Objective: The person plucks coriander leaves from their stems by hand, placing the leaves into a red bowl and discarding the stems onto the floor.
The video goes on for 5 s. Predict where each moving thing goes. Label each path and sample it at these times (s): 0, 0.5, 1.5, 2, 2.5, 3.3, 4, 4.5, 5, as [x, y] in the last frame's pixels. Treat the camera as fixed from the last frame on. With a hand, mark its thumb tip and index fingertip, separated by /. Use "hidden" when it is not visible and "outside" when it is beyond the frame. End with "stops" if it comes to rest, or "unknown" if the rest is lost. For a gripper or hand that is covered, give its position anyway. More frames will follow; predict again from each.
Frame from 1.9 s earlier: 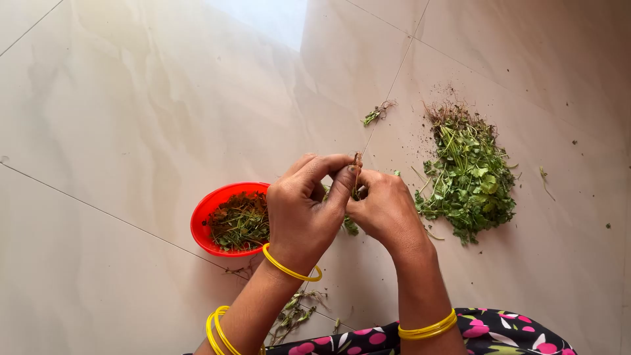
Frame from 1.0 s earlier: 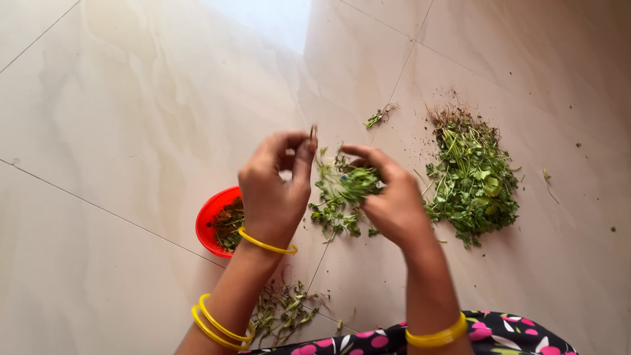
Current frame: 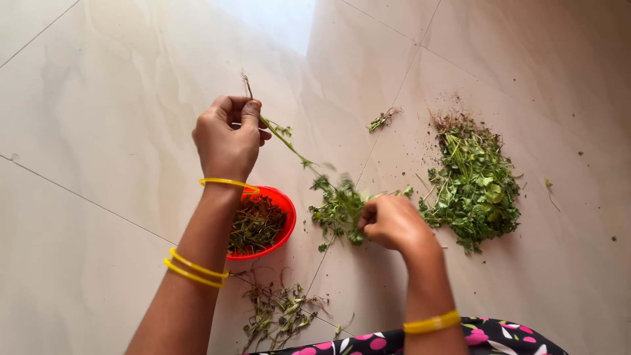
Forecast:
small bunch of coriander: [341, 209] [331, 218] stops
long coriander sprig with root: [285, 141] [240, 77] [288, 231] [281, 237] [276, 254] [274, 260] [271, 236] [282, 235] [259, 228]
left hand: [256, 101]/[256, 108] outside/[141, 2] [273, 217]/[281, 215] [274, 231]/[280, 236] [269, 256]/[272, 261] [273, 285]/[275, 250] [261, 253]/[275, 258] [265, 249]/[276, 256] [247, 214]/[258, 220]
right hand: [371, 229]/[362, 227] [363, 234]/[358, 227] [293, 229]/[282, 224] [289, 240]/[281, 239] [296, 250]/[277, 254] [276, 243]/[269, 242] [273, 228]/[270, 236] [286, 224]/[282, 229] [260, 236]/[255, 212]

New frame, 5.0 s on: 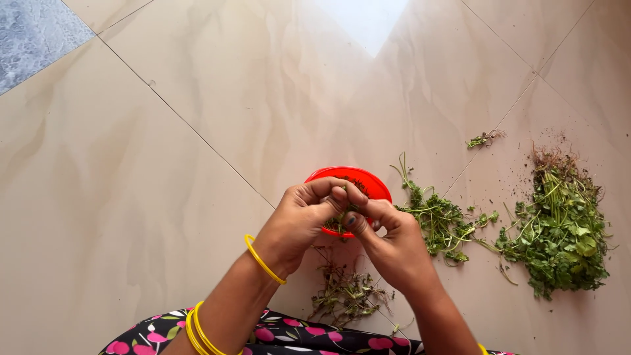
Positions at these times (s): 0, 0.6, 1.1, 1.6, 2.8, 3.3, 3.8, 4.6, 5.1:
long coriander sprig with root: [350, 209] [347, 220] [368, 203] [364, 209] hidden hidden hidden hidden hidden
left hand: [344, 193]/[355, 202] [332, 200]/[339, 207] [372, 210]/[386, 206] [341, 216]/[353, 218] [343, 202]/[331, 203] [369, 267]/[369, 238] [362, 273]/[360, 249] [370, 249]/[365, 229] [373, 243]/[368, 226]
right hand: [348, 218]/[345, 192] [361, 228]/[351, 222] [381, 196]/[368, 199] [371, 202]/[362, 206] [371, 199]/[365, 185] [389, 247]/[389, 230] [394, 284]/[387, 269] [481, 302]/[469, 279] [462, 292]/[450, 279]

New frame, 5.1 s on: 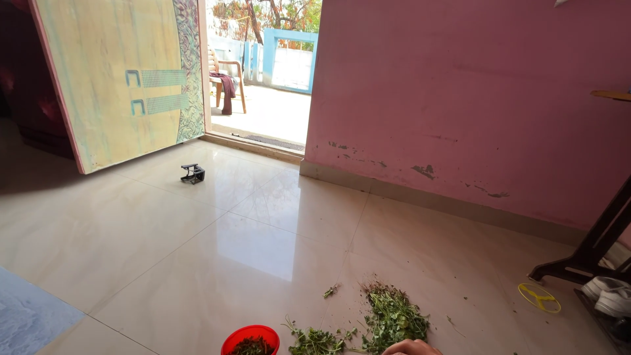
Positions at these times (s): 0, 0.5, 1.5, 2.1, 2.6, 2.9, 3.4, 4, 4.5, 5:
short coriander sprig: hidden hidden hidden hidden [317, 262] [320, 263] [312, 269] [310, 267] [305, 271] [291, 264]
left hand: [281, 325]/[276, 314] [282, 302]/[277, 294] [303, 253]/[299, 251] [236, 266]/[228, 261] [314, 273]/[310, 264] [318, 283]/[316, 280] [305, 277]/[303, 274] [302, 278]/[305, 267] [303, 282]/[305, 275] [293, 269]/[294, 265]
right hand: outside/[377, 354] [394, 344]/[387, 334] [356, 227]/[350, 219] [339, 243]/[336, 243] [327, 258]/[325, 260] [328, 260]/[324, 261] [326, 266]/[324, 267] [327, 269]/[322, 275] [324, 275]/[316, 282] [328, 274]/[324, 273]

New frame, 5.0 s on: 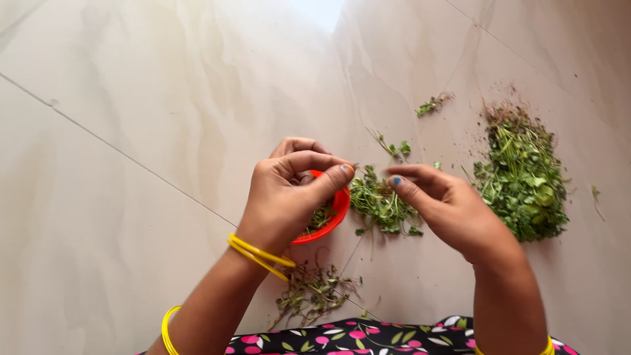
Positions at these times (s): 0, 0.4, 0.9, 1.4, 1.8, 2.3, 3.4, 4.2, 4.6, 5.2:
short coriander sprig: [350, 168] [356, 172] [343, 184] [343, 211] [346, 205] [341, 203] [313, 203] [339, 200] [323, 212] hidden
left hand: [349, 173]/[349, 165] [346, 166]/[354, 167] [341, 165]/[344, 167] [327, 273]/[333, 263] [346, 191]/[360, 184] [331, 210]/[338, 210] [311, 200]/[322, 193] [338, 206]/[340, 207] [323, 221]/[321, 219] [282, 195]/[290, 189]
right hand: [398, 182]/[383, 173] [360, 194]/[348, 178] [350, 197]/[344, 186] [350, 207]/[346, 202] [354, 189]/[343, 186] [360, 188]/[353, 189] [318, 218]/[319, 209] [352, 182]/[340, 186] [327, 198]/[325, 197] [392, 174]/[385, 160]

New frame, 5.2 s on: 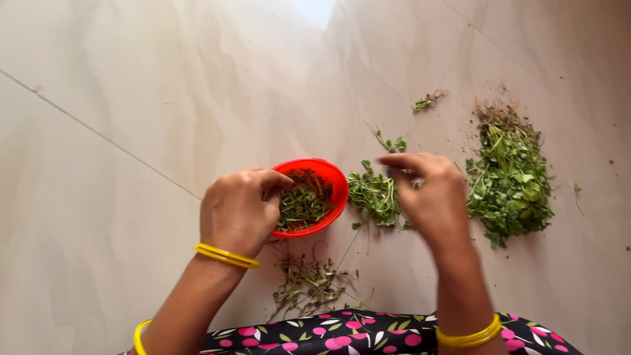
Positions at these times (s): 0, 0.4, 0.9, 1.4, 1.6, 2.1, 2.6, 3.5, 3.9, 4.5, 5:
thin coriander sprig: hidden [392, 195] [401, 200] [427, 182] [408, 189] [406, 193] [439, 160] [370, 187] [363, 190] [363, 211] [352, 201]
left hand: [279, 187]/[287, 181] [370, 235]/[372, 200] [382, 258]/[394, 205] [387, 256]/[391, 205] [388, 255]/[390, 203] [395, 254]/[403, 209] [364, 248]/[364, 228] [358, 192]/[362, 194] [357, 194]/[360, 197] [347, 208]/[352, 225] [347, 183]/[358, 199]
right hand: [389, 169]/[382, 156] [394, 193]/[397, 186] [413, 196]/[414, 190] [448, 177]/[439, 175] [415, 188]/[414, 179] [413, 182]/[417, 182] [470, 153]/[464, 152] [387, 188]/[382, 186] [375, 193]/[365, 189] [369, 200]/[362, 213] [371, 193]/[364, 191]

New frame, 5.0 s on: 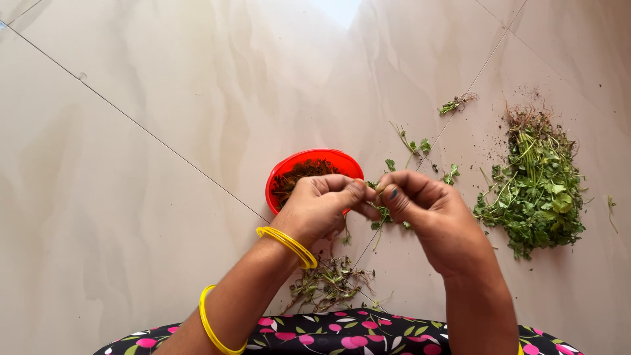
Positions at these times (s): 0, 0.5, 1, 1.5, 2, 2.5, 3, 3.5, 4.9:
thin coriander sprig: [367, 200] [350, 219] [334, 195] [374, 193] [373, 206] [336, 181] [352, 193] [356, 201] [345, 179]
left hand: [363, 181]/[373, 198] [372, 194]/[376, 210] [340, 152]/[352, 165] [362, 189]/[370, 202] [370, 198]/[371, 215] [336, 162]/[345, 164] [349, 182]/[355, 187] [315, 184]/[315, 181] [338, 163]/[344, 167]
right hand: [387, 192]/[379, 190] [411, 163]/[402, 162] [351, 271]/[342, 258] [396, 177]/[388, 177] [387, 176]/[380, 186] [352, 285]/[332, 252] [356, 198]/[350, 189] [373, 188]/[367, 192] [346, 189]/[340, 178]

